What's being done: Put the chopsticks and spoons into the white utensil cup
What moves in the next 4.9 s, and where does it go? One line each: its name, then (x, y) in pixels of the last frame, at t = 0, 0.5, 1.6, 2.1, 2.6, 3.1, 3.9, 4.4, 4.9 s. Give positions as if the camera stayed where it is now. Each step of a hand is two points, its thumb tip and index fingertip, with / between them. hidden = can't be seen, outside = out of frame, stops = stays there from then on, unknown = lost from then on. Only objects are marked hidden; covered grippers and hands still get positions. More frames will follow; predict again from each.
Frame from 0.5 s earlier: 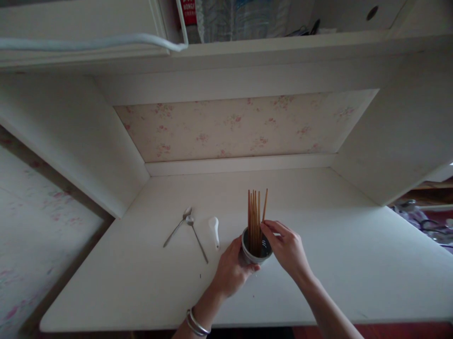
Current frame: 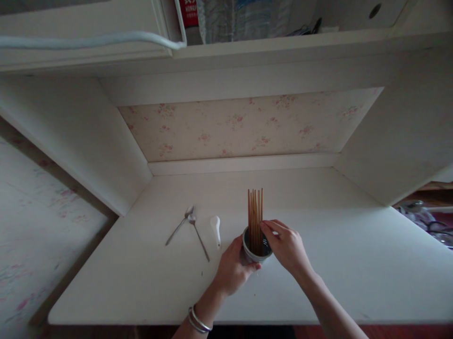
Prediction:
metal spoon: (199, 236) (199, 236) (197, 239) (197, 235) (229, 211) (244, 220) stops
right hand: (264, 224)/(258, 228) (262, 246)/(264, 225) (251, 260)/(259, 232) (252, 258)/(259, 233) (251, 259)/(259, 232) (252, 258)/(259, 232) (253, 261)/(258, 235) (284, 246)/(291, 242) (177, 240)/(177, 230)

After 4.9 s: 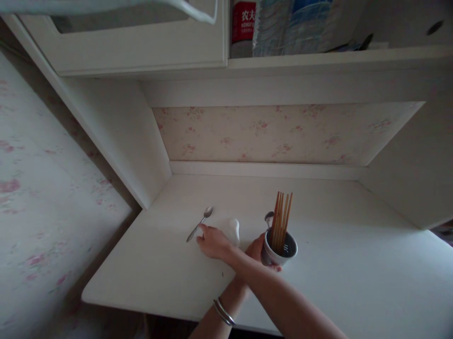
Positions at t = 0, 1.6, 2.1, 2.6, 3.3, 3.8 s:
metal spoon: (200, 224) (311, 226) (293, 234) (288, 236) stops
right hand: (199, 238)/(198, 228) (311, 227)/(303, 223) (291, 240)/(289, 236) (274, 262)/(279, 238) (273, 262)/(280, 241) (272, 262)/(279, 242)

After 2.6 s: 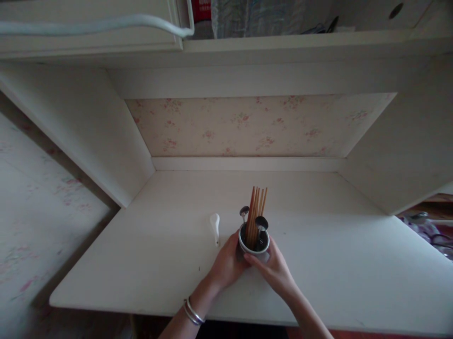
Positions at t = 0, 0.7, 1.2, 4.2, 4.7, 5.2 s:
white utensil cup: (254, 245) (253, 244) (255, 243) hidden (304, 212) (304, 212)
metal spoon: (244, 215) (244, 215) (244, 215) hidden (317, 187) (317, 187)
metal spoon: (261, 227) (261, 227) (261, 227) hidden (329, 205) (329, 205)
white ceramic spoon: (215, 227) (216, 222) (216, 222) hidden (315, 209) (315, 209)
bunch of wooden chopsticks: (256, 216) (256, 216) (256, 216) hidden (326, 191) (326, 191)
left hand: (256, 262)/(252, 232) (220, 226)/(216, 232) (217, 225)/(220, 233) (233, 261)/(238, 259) stops

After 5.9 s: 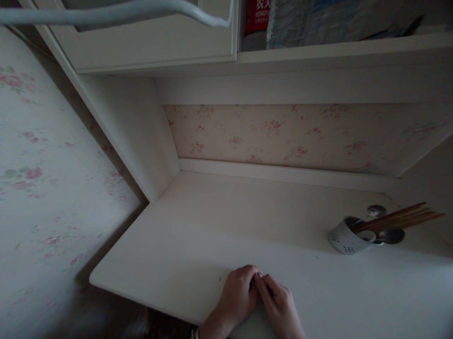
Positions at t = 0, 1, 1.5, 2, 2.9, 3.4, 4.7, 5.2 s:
white utensil cup: (350, 236) (350, 236) (326, 244) (304, 251) (249, 309) (250, 312) (269, 306) (269, 297)
metal spoon: (375, 212) (375, 212) (329, 214) (296, 216) hidden hidden hidden hidden
metal spoon: (389, 236) (389, 236) (346, 232) (313, 229) hidden hidden hidden hidden
white ceramic spoon: (367, 236) (367, 236) (338, 241) (311, 245) (234, 289) (231, 285) (193, 220) (193, 213)
bunch of wooden chopsticks: (394, 220) (394, 220) (344, 217) (308, 214) (233, 251) (228, 251) (190, 206) (193, 196)
left hand: (257, 283)/(265, 279) (259, 279)/(264, 282) (259, 280)/(264, 282) (260, 277)/(257, 268) (241, 264)/(241, 260) (237, 257)/(237, 253) (200, 194)/(195, 200) (195, 187)/(193, 189)

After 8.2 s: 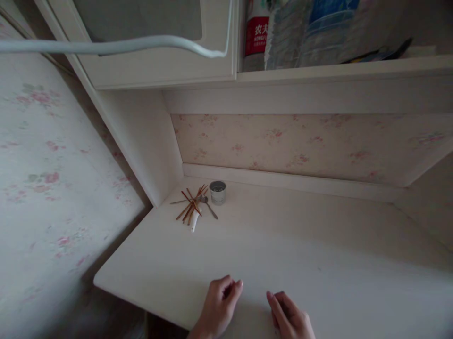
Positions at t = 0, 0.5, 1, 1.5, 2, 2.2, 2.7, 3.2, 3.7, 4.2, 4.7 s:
right hand: (267, 293)/(273, 316) (266, 286)/(274, 309) (262, 291)/(269, 311) (262, 290)/(268, 311) (262, 289)/(267, 310) (261, 289)/(267, 310) (262, 290)/(267, 311) (261, 290)/(267, 311) (261, 290)/(267, 310) (266, 287)/(262, 296) (241, 249)/(239, 250)

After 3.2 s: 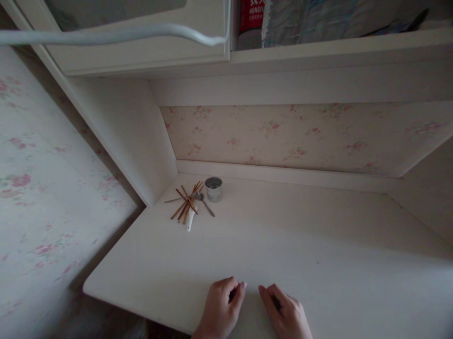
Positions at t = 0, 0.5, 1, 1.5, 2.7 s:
white utensil cup: (214, 189) (214, 189) (214, 189) (214, 189) (237, 200)
right hand: (260, 289)/(267, 309) (261, 289)/(267, 309) (266, 285)/(261, 294) (240, 248)/(237, 248) (234, 198)/(251, 185)

